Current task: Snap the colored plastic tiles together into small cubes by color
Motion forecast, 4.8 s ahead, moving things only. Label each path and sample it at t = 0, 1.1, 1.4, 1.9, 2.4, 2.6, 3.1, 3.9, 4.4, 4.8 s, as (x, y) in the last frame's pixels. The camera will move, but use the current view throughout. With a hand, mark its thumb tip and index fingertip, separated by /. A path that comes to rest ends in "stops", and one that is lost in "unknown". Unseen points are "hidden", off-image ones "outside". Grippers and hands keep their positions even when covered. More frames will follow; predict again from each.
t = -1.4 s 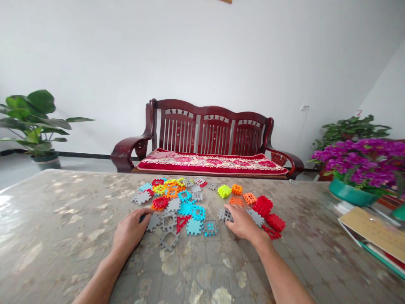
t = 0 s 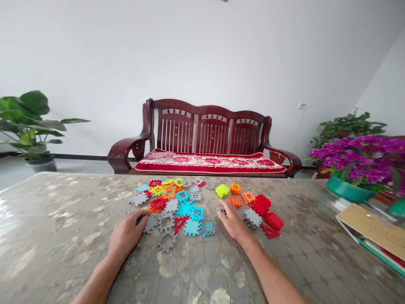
right hand: (220, 212)/(218, 200) (220, 214)/(214, 208) (220, 216)/(213, 211) (220, 217)/(211, 215) (221, 218)/(212, 217) (221, 218)/(212, 217) (221, 218)/(211, 218) (220, 219)/(211, 220) (220, 220)/(211, 221) (222, 219)/(212, 217)

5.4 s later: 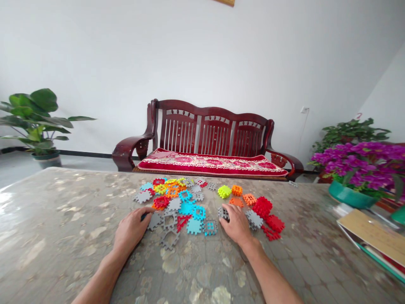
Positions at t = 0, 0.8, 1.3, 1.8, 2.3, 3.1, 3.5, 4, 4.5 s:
gray four-pane tile: (210, 227) (210, 227) (211, 222) (213, 219) (219, 212) (226, 211) stops
gray round-hole tile: (170, 239) (170, 239) (170, 239) (170, 239) (170, 239) (170, 239) (170, 239) (170, 239) (168, 247)
left hand: (150, 213)/(153, 212) (149, 214)/(153, 213) (149, 214)/(153, 212) (149, 213)/(153, 212) (149, 214)/(153, 213) (150, 214)/(155, 213) (147, 212)/(153, 209) (167, 228)/(170, 213) (157, 215)/(163, 208)
right hand: (223, 218)/(220, 206) (222, 215)/(219, 204) (209, 220)/(207, 221) (210, 225)/(209, 212) (218, 217)/(215, 202) (203, 231)/(197, 222) (200, 235)/(195, 227) (202, 234)/(190, 228) (178, 249)/(164, 241)

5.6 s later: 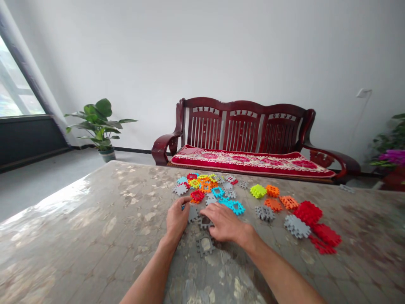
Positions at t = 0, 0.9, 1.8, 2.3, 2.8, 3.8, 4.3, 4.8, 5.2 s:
gray round-hole tile: (206, 244) (257, 211) (263, 212) (265, 213) (265, 213) hidden hidden hidden hidden
gray square-frame tile: (205, 221) (257, 211) (263, 214) (265, 215) (265, 215) hidden hidden hidden hidden
small gray tile: (244, 184) (244, 184) (244, 184) (244, 184) (241, 185) (267, 204) (270, 206) (273, 208) (273, 208)
light gray four-pane tile: (230, 193) (230, 193) (230, 193) (230, 193) (230, 193) (230, 193) (230, 193) (229, 193) (238, 202)
right hand: (213, 226)/(202, 218) (261, 219)/(251, 199) (269, 219)/(256, 201) (247, 188)/(243, 180) (243, 186)/(239, 184) (271, 205)/(263, 202) (242, 199)/(234, 191) (234, 197)/(229, 195) (246, 200)/(236, 192)

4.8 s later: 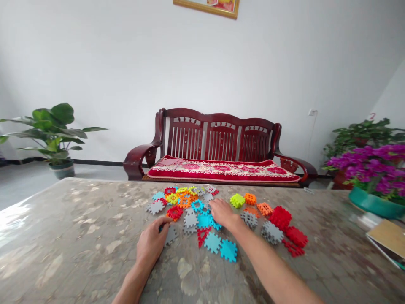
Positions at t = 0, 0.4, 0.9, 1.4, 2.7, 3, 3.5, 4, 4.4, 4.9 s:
bright blue solid tile: (228, 250) (228, 250) (228, 250) (228, 250) (228, 250) (228, 250) (228, 250) (228, 250) (228, 261) (229, 263)
pale blue solid tile: (213, 242) (213, 242) (213, 242) (213, 242) (213, 242) (213, 242) (213, 242) (213, 242) (213, 242) (204, 249)
light gray four-pane tile: (209, 206) (217, 216) (233, 266) (238, 259) (270, 231) (267, 235) stops
right hand: (214, 210)/(210, 209) (225, 212)/(215, 205) (236, 287)/(225, 258) (243, 273)/(231, 250) (272, 227)/(269, 220) (268, 230)/(265, 221) (288, 231)/(280, 228) (243, 243)/(235, 237) (225, 270)/(217, 250) (200, 236)/(203, 236)

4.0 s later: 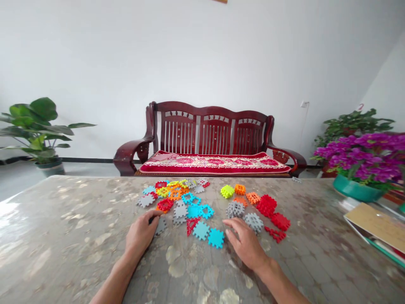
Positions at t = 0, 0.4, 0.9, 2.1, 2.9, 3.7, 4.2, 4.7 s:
bright blue solid tile: (216, 238) (213, 246) stops
pale blue solid tile: (201, 231) (201, 231) (193, 237) (196, 245) stops
red triangular tile: (192, 225) (192, 225) (188, 226) (185, 222) (273, 232) stops
left hand: (157, 217)/(161, 215) (157, 218)/(162, 216) (157, 218)/(163, 216) (158, 217)/(162, 215) (158, 217)/(161, 216) (157, 218)/(163, 216) (156, 217)/(161, 213) (144, 210)/(143, 200)
right hand: (229, 230)/(222, 224) (211, 255)/(205, 237) (189, 225)/(192, 225) (189, 223)/(186, 222) (276, 229)/(276, 232) (244, 238)/(241, 238) (207, 219)/(202, 225) (211, 215)/(205, 224)

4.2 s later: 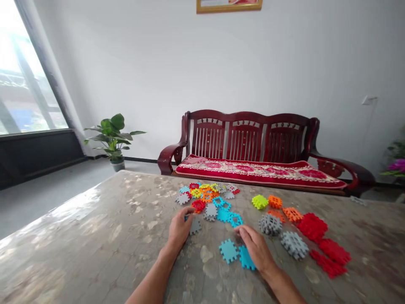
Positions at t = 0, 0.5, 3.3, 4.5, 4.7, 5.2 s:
left hand: (191, 215)/(195, 211) (182, 206)/(181, 197) (210, 197)/(211, 195) (170, 202)/(170, 197) (176, 212)/(176, 204) (178, 211)/(181, 204)
right hand: (240, 226)/(234, 232) (244, 224)/(236, 231) (244, 218)/(238, 227) (247, 220)/(240, 228) (239, 228)/(234, 230) (208, 224)/(199, 209)

